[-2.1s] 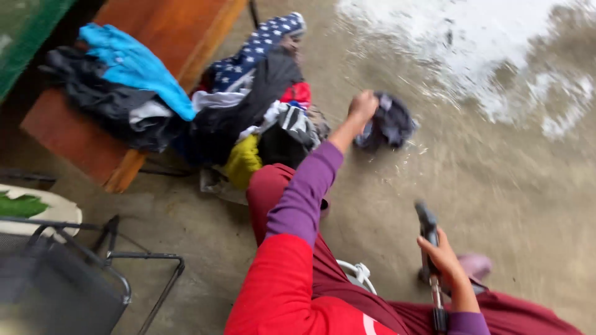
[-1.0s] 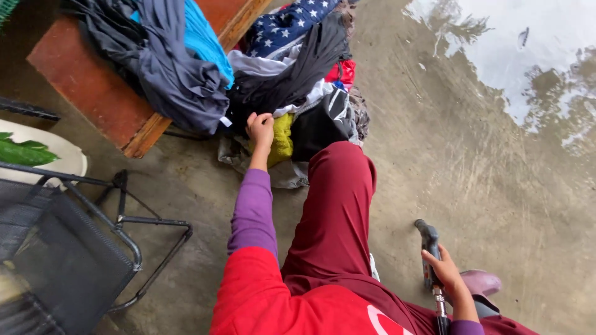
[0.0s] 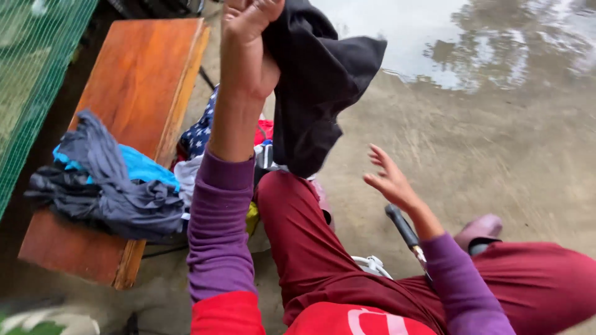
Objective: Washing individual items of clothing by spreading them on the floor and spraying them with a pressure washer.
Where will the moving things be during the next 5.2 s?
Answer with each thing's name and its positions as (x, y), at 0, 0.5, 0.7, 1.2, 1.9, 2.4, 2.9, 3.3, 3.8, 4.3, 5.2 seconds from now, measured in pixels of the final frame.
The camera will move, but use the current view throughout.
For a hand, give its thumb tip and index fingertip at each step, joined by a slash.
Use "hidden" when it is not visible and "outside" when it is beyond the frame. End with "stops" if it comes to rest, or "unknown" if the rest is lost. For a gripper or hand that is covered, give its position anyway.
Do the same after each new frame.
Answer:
black T-shirt with cat print: (317, 84) (360, 87) (377, 98) (382, 88) (359, 141) (357, 142) (355, 147) (355, 148) (357, 150) (357, 150) (359, 155)
black pressure washer gun: (404, 228) (404, 228) (404, 228) (404, 228) (411, 227) (421, 184) (420, 197) (404, 207) (410, 212) (396, 210) (452, 201)
left hand: (276, 0)/(273, 1) (273, 41)/(278, 20) (297, 49)/(299, 52) (294, 20)/(298, 12) (367, 213)/(367, 201) (374, 223)/(371, 209) (369, 217)/(371, 205) (371, 224)/(372, 210) (372, 225)/(373, 210) (374, 225)/(374, 215) (385, 232)/(382, 224)
right hand: (367, 178)/(374, 148) (493, 73)/(490, 58) (509, 61)/(496, 50) (496, 130)/(485, 115) (400, 236)/(409, 222) (422, 217)/(434, 185) (424, 228)/(434, 193) (417, 232)/(416, 200) (424, 235)/(420, 203) (414, 231)/(408, 200) (449, 217)/(459, 205)

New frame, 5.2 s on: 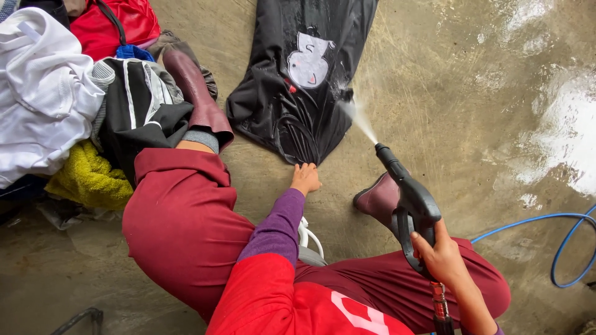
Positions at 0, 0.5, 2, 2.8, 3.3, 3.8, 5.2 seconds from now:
black T-shirt with cat print: (300, 76) (298, 82) (304, 80) (303, 80) (304, 81) (305, 90) (306, 98)
black pressure washer gun: (414, 205) (400, 209) (349, 217) (370, 199) (389, 223) (410, 207) (396, 164)
left hand: (317, 182)/(314, 170) (320, 190)/(317, 179) (314, 188)/(313, 182) (315, 193)/(311, 185) (315, 193)/(310, 182) (332, 208)/(323, 198) (332, 222)/(320, 213)
right hand: (415, 239)/(423, 217) (409, 245)/(417, 217) (377, 260)/(373, 216) (384, 244)/(391, 201) (402, 260)/(409, 221) (415, 247)/(425, 223) (396, 185)/(409, 176)

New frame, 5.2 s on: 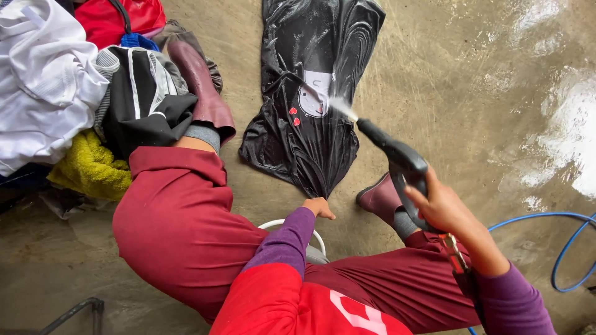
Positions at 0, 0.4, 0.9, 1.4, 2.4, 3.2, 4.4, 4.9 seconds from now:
black pressure washer gun: (406, 167) (430, 135) (375, 152) (353, 160) (375, 189) (367, 194) (355, 204) (362, 189)
left hand: (335, 221)/(322, 211) (328, 218)/(318, 210) (326, 218)/(320, 204) (325, 215)/(319, 202) (294, 153)/(296, 152) (285, 152)/(287, 145) (292, 164)/(294, 156) (290, 163)/(292, 159)
right hand: (404, 188)/(418, 179) (425, 178)/(440, 154) (377, 194)/(393, 154) (361, 201)/(370, 163) (384, 225)/(392, 186) (381, 238)/(388, 195) (368, 237)/(372, 199) (370, 229)/(378, 190)

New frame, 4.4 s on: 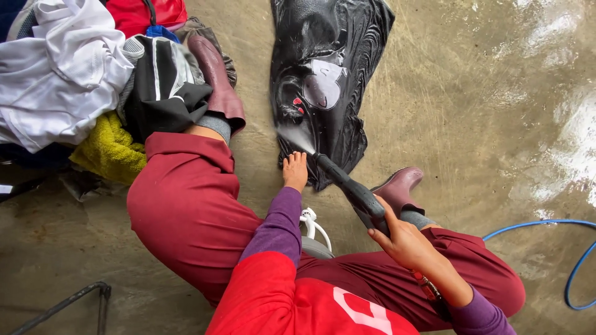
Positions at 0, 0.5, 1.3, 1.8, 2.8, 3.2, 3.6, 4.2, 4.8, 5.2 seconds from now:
black T-shirt with cat print: (324, 86) (320, 89) (312, 92) (314, 93) (324, 109) (322, 106) (323, 108) (323, 101) (430, 10) (319, 39)
black pressure washer gun: (359, 197) (367, 182) (426, 209) (420, 206) (407, 159) (373, 171) (373, 165) (436, 172) (501, 184) (468, 180)
left hand: (300, 160)/(303, 154) (298, 160)/(301, 156) (347, 174)/(355, 159) (335, 169)/(332, 167) (335, 206)/(342, 208) (312, 205)/(318, 178) (307, 188)/(316, 180) (321, 171)/(317, 158) (419, 4)/outside (312, 128)/(309, 124)
right hand: (371, 230)/(377, 193) (373, 222)/(384, 185) (426, 245)/(435, 230) (421, 239)/(427, 226) (403, 190)/(422, 165) (379, 199)/(391, 170) (379, 192)/(392, 163) (430, 201)/(441, 202) (483, 214)/(492, 202) (454, 220)/(461, 211)

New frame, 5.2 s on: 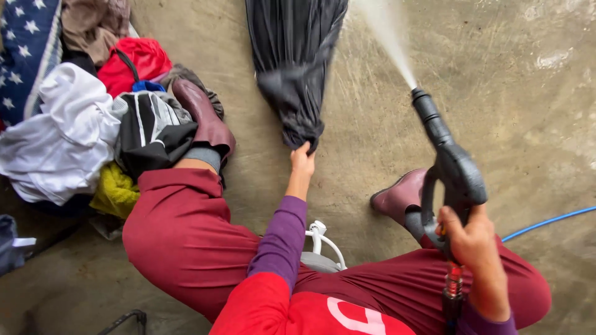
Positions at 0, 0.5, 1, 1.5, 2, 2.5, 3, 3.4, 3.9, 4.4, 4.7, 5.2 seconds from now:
black T-shirt with cat print: (296, 61) (302, 87) (311, 97) (319, 97) (319, 100) (316, 103) (318, 102) (320, 100) (322, 96) (322, 102) (315, 108) (318, 113)
black pressure washer gun: (454, 169) (401, 187) (418, 194) (412, 204) (402, 223) (409, 205) (429, 198) (375, 210) (360, 209) (368, 183) (365, 192) (399, 192)
left hand: (307, 142)/(304, 139) (302, 139)/(282, 127) (361, 165)/(361, 152) (329, 190)/(339, 174) (336, 189)/(339, 174) (338, 187)/(339, 179) (334, 189)/(336, 179) (333, 188)/(332, 177) (331, 190)/(330, 178) (335, 196)/(332, 187) (344, 217)/(335, 208) (335, 210)/(334, 211)
right hand: (445, 213)/(454, 202) (404, 229)/(419, 201) (419, 237)/(436, 217) (415, 237)/(430, 215) (410, 251)/(421, 232) (418, 235)/(426, 221) (430, 234)/(443, 220) (389, 243)/(399, 213) (374, 241)/(378, 208) (372, 218)/(389, 190) (370, 221)/(384, 194) (401, 225)/(418, 204)

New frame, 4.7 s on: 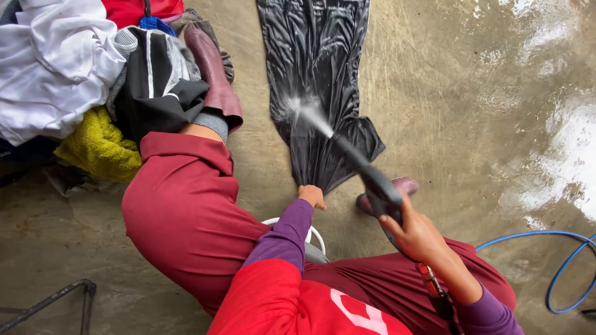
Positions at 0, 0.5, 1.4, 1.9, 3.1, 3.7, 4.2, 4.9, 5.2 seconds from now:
black T-shirt with cat print: (317, 91) (318, 97) (315, 104) (317, 104) (323, 102) (323, 98) (323, 99) (314, 106) (312, 111)
black pressure washer gun: (378, 188) (405, 194) (434, 169) (405, 179) (392, 195) (362, 204) (359, 146) (350, 150) (374, 166)
left hand: (325, 208)/(316, 197) (316, 199)/(315, 200) (346, 211)/(338, 192) (347, 216)/(338, 200) (324, 172)/(320, 160) (322, 194)/(313, 180) (313, 194)/(321, 185) (305, 194)/(305, 196) (299, 192)/(299, 196)
right hand: (382, 218)/(395, 193) (405, 226)/(420, 208) (426, 206)/(443, 195) (405, 214)/(424, 186) (400, 230)/(412, 202) (373, 235)/(380, 206) (363, 182)/(376, 151) (354, 193)/(368, 158) (374, 199)/(388, 179)

